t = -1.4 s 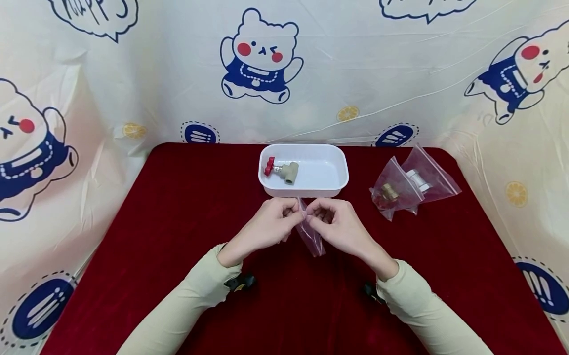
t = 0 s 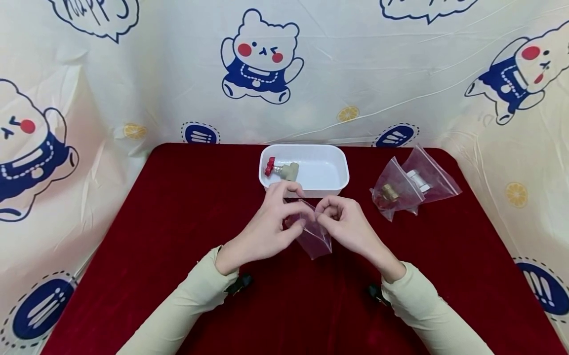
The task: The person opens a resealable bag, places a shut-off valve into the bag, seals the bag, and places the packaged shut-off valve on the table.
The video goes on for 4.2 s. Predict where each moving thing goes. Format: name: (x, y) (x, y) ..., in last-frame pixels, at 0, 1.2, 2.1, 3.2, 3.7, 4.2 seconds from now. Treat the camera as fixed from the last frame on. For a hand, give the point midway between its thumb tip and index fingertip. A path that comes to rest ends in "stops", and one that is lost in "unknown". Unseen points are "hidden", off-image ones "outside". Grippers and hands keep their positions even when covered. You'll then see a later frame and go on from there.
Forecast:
clear resealable plastic bag: (312, 233) (296, 238) (298, 225) (295, 236) (302, 235) (303, 225)
left hand: (298, 220) (294, 217) (284, 212) (300, 216) (300, 224) (295, 232)
right hand: (308, 217) (303, 222) (302, 226) (296, 234) (303, 236) (314, 225)

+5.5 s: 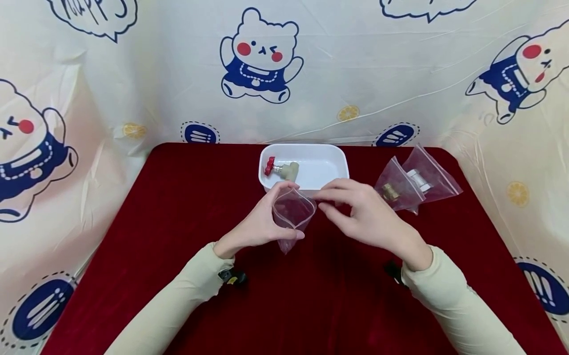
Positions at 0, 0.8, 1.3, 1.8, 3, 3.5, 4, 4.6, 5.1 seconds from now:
shut-off valve with red handwheel: (283, 170) (283, 170) (281, 171) (284, 172) (292, 176) (294, 177) (294, 176) (301, 172) (303, 173)
right hand: (308, 204) (296, 159) (283, 174) (286, 178) (293, 174) (295, 181) (291, 175) (294, 166) (297, 165)

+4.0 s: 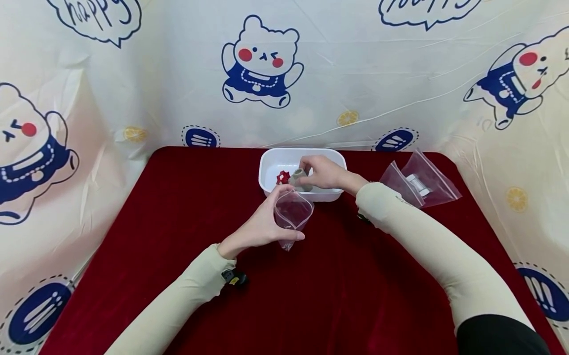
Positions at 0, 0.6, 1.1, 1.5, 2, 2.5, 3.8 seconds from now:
shut-off valve with red handwheel: (294, 179) (300, 176) (302, 176) (305, 175) (307, 174) (314, 175) (306, 183)
right hand: (291, 179) (294, 170) (298, 168) (300, 166) (304, 165) (310, 165) (302, 170)

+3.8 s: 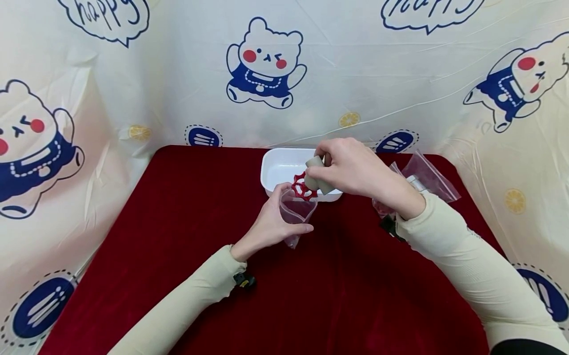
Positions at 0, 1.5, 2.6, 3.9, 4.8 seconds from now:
shut-off valve with red handwheel: (309, 180) (299, 199) (298, 202) (291, 204) (287, 204)
right hand: (305, 168) (292, 191) (288, 195) (285, 202) (283, 207)

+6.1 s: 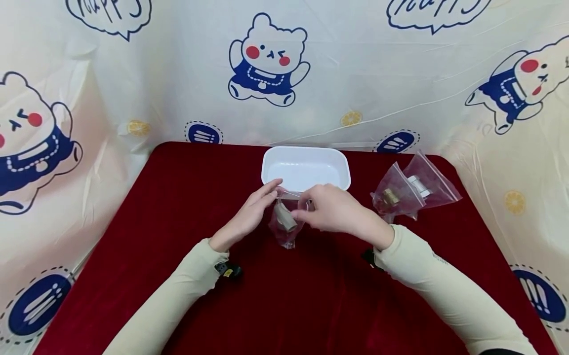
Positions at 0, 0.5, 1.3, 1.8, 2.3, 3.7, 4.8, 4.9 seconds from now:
clear resealable plastic bag: (287, 221) (288, 222) (307, 229) stops
shut-off valve with red handwheel: (285, 218) (286, 220) (306, 233) (306, 232) (303, 233) (301, 233) (306, 231) (306, 232)
left hand: (272, 187) (276, 199) (278, 218) stops
right hand: (288, 215) (294, 224) (322, 218) (326, 213) (292, 216) (294, 219) (312, 219) (314, 219)

